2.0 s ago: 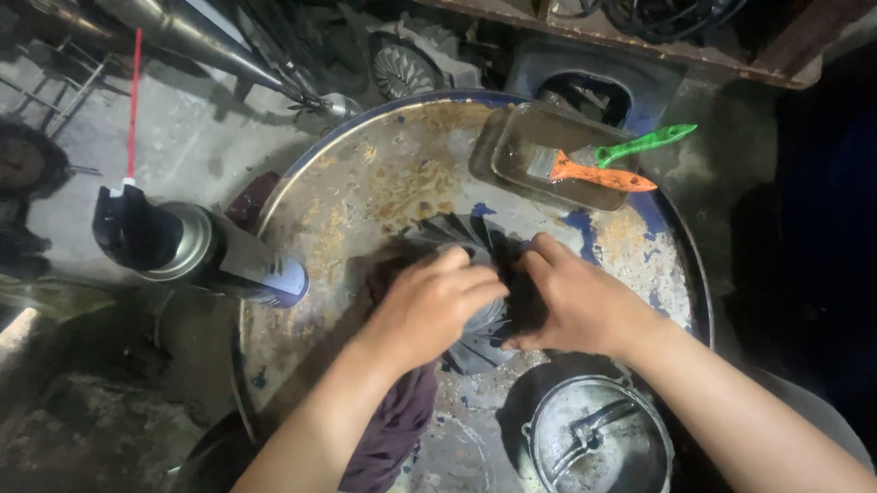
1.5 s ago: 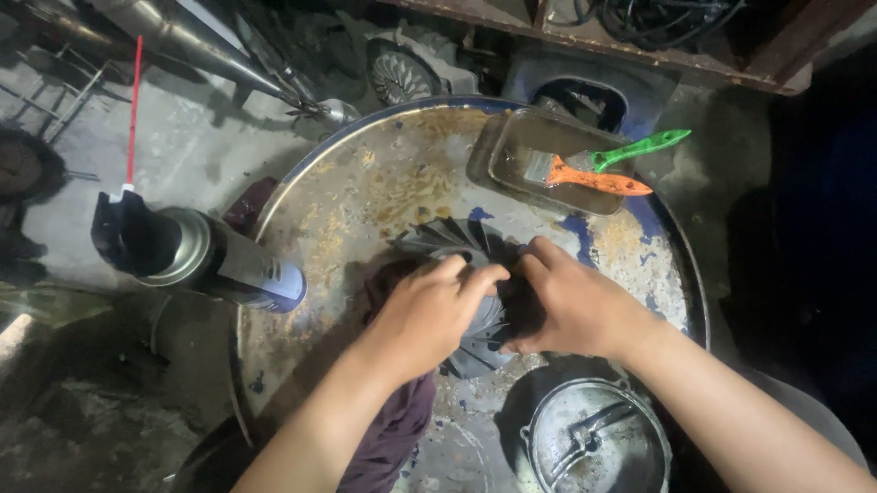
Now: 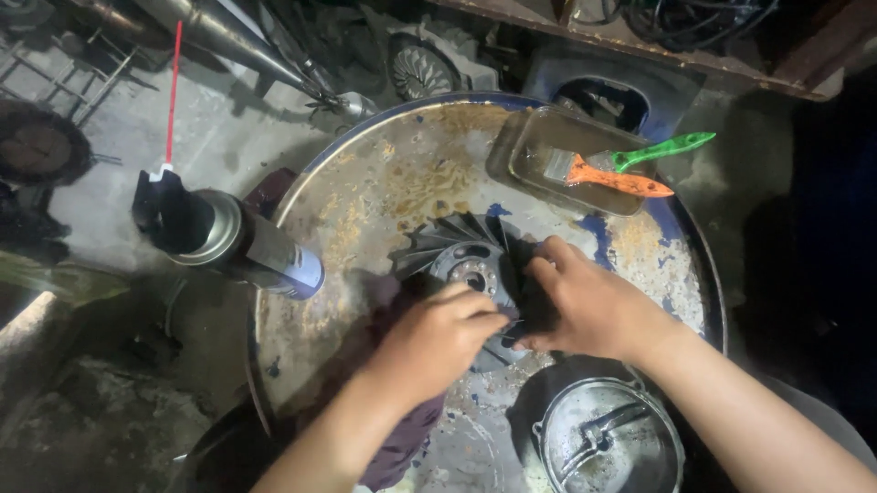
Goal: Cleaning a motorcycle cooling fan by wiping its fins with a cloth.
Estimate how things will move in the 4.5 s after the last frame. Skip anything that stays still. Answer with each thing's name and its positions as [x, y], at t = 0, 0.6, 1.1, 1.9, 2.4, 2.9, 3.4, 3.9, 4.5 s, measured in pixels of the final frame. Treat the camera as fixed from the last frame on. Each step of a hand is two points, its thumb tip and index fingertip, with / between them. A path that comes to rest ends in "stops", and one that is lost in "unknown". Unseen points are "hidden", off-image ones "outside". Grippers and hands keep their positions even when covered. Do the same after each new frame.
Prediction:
purple cloth: [403, 420] [390, 403] [387, 407] [391, 409] [397, 410] [380, 416] stops
left hand: [494, 326]/[505, 328] [434, 318]/[446, 324] [421, 308]/[446, 305] [420, 328]/[437, 315] [389, 331]/[413, 298] [394, 353]/[386, 359] [409, 315]/[405, 296] [399, 299]/[398, 319] [386, 318]/[398, 325]
right hand: [529, 347]/[536, 279] [527, 346]/[539, 282] [525, 353]/[529, 274] [520, 354]/[536, 276] [484, 370]/[494, 237] [485, 367]/[493, 236] [494, 372]/[492, 237] [487, 368]/[489, 241] [488, 372]/[488, 243]

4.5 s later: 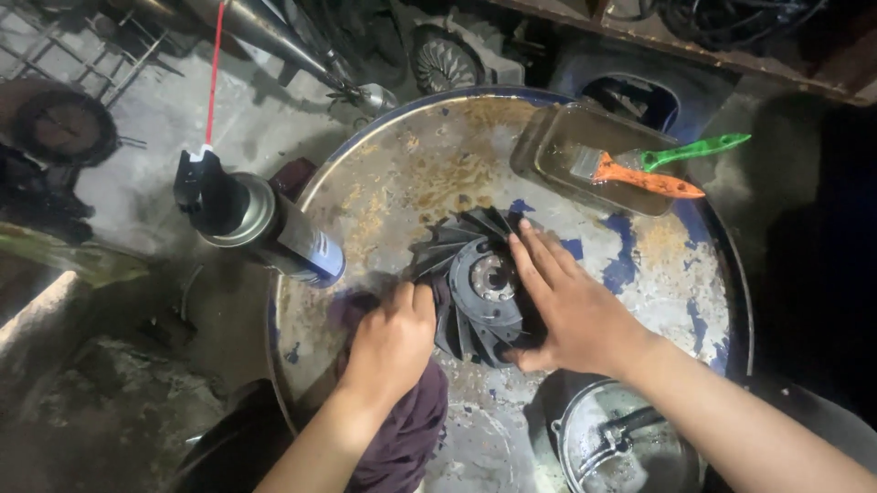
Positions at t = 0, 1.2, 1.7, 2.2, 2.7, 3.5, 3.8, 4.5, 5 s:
purple cloth: [403, 409] [393, 396] [393, 395] [392, 395] [395, 392] [394, 399] [396, 404] stops
left hand: [406, 309]/[418, 317] [421, 277]/[419, 259] [422, 278]/[414, 276] [418, 279]/[424, 270] [419, 302]/[433, 277] [407, 294]/[412, 269] [428, 299]/[418, 277] [421, 309]/[415, 309] [422, 314]/[423, 285]
right hand: [505, 368]/[512, 239] [504, 373]/[512, 237] [510, 366]/[513, 241] [506, 364]/[508, 242] [527, 370]/[519, 239] [546, 358]/[523, 236] [546, 355]/[518, 238] [544, 369]/[518, 240] [546, 353]/[520, 236]

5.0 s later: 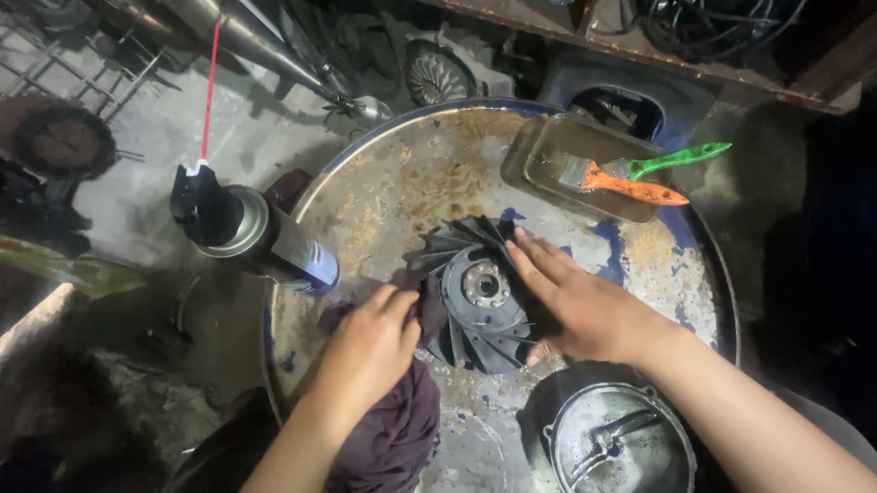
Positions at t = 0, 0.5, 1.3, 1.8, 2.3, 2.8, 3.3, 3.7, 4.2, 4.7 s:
left hand: [416, 321]/[416, 292] [408, 326]/[412, 309] [414, 311]/[408, 315] [419, 329]/[423, 300] [403, 308]/[403, 281] [468, 375]/[452, 320] [468, 366]/[450, 310] [452, 353]/[445, 302] [429, 351]/[439, 302] [461, 354]/[465, 338]
right hand: [537, 358]/[510, 243] [532, 360]/[510, 244] [530, 371]/[508, 243] [531, 373]/[513, 245] [568, 315]/[549, 234] [555, 303]/[530, 252] [556, 302]/[532, 248] [555, 311]/[536, 254] [540, 345]/[546, 285] [530, 372]/[518, 255]

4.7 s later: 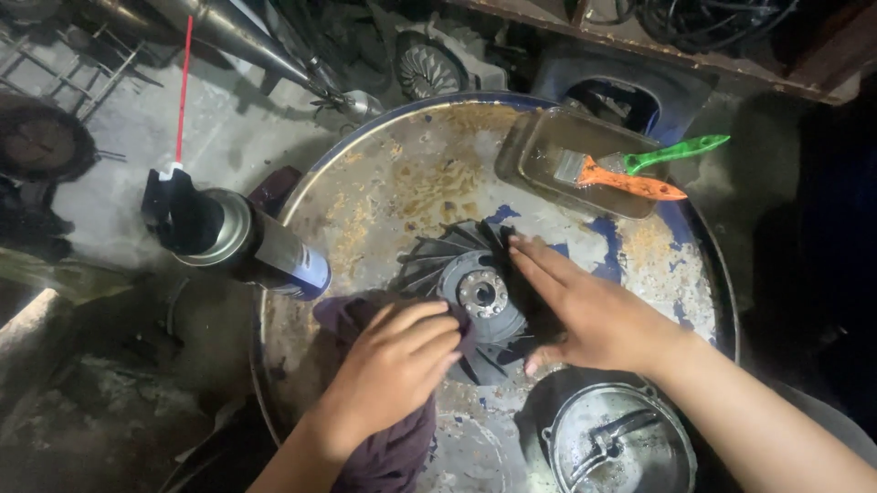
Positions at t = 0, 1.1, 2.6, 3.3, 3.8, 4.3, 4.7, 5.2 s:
purple cloth: [392, 425] [393, 419] [391, 419] [387, 403] [389, 413] [396, 423] stops
left hand: [457, 354]/[462, 338] [447, 316]/[450, 303] [446, 316]/[450, 312] [443, 294]/[449, 292] [457, 332]/[459, 332] [470, 324]/[467, 331] [480, 334]/[480, 338] [470, 335]/[478, 331]
right hand: [529, 371]/[515, 251] [509, 367]/[512, 251] [510, 366]/[514, 255] [511, 366]/[515, 258] [510, 364]/[517, 259] [509, 363]/[512, 253] [510, 364]/[512, 253] [520, 362]/[512, 254]

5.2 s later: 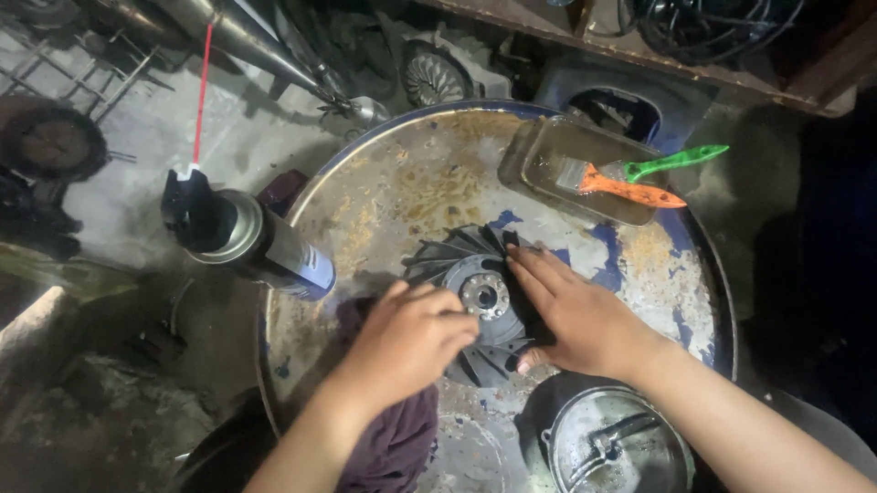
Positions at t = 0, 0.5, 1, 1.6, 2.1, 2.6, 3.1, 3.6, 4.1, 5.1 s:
purple cloth: [392, 423] [388, 419] [388, 419] [389, 418] [394, 416] [407, 419] [393, 384] [385, 362] [387, 364] [386, 387]
left hand: [471, 340]/[478, 335] [461, 335]/[465, 331] [462, 335]/[467, 335] [443, 321]/[452, 311] [457, 268]/[465, 260] [497, 300]/[516, 292] [512, 291]/[518, 279] [513, 286]/[528, 273] [523, 275]/[521, 264] [514, 311]/[515, 315]
right hand: [520, 367]/[512, 260] [515, 371]/[513, 259] [522, 369]/[511, 259] [537, 362]/[533, 267] [532, 353]/[545, 261] [529, 357]/[540, 258] [535, 348]/[538, 241] [535, 349]/[541, 250] [534, 350]/[541, 258] [534, 348]/[536, 247]

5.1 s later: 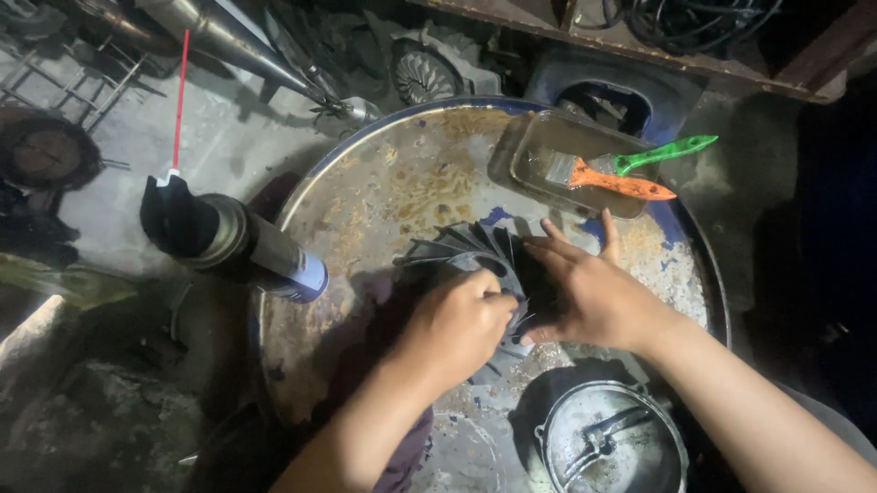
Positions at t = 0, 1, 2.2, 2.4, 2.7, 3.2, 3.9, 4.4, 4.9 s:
purple cloth: [378, 388] [376, 411] [392, 422] [371, 375] [365, 371] [370, 365] [374, 355] [375, 363] [378, 353]
left hand: [505, 308]/[506, 313] [424, 315]/[431, 314] [503, 328]/[502, 331] [515, 315]/[515, 317] [513, 273]/[499, 281] [506, 335]/[506, 339] [513, 338]/[531, 322] [483, 267]/[491, 266] [524, 295]/[537, 274]
right hand: [526, 345]/[526, 244] [518, 350]/[531, 250] [520, 356]/[523, 256] [561, 336]/[524, 248] [566, 309]/[529, 253] [583, 290]/[529, 254] [573, 305]/[527, 255] [549, 324]/[528, 262] [552, 307]/[556, 306]

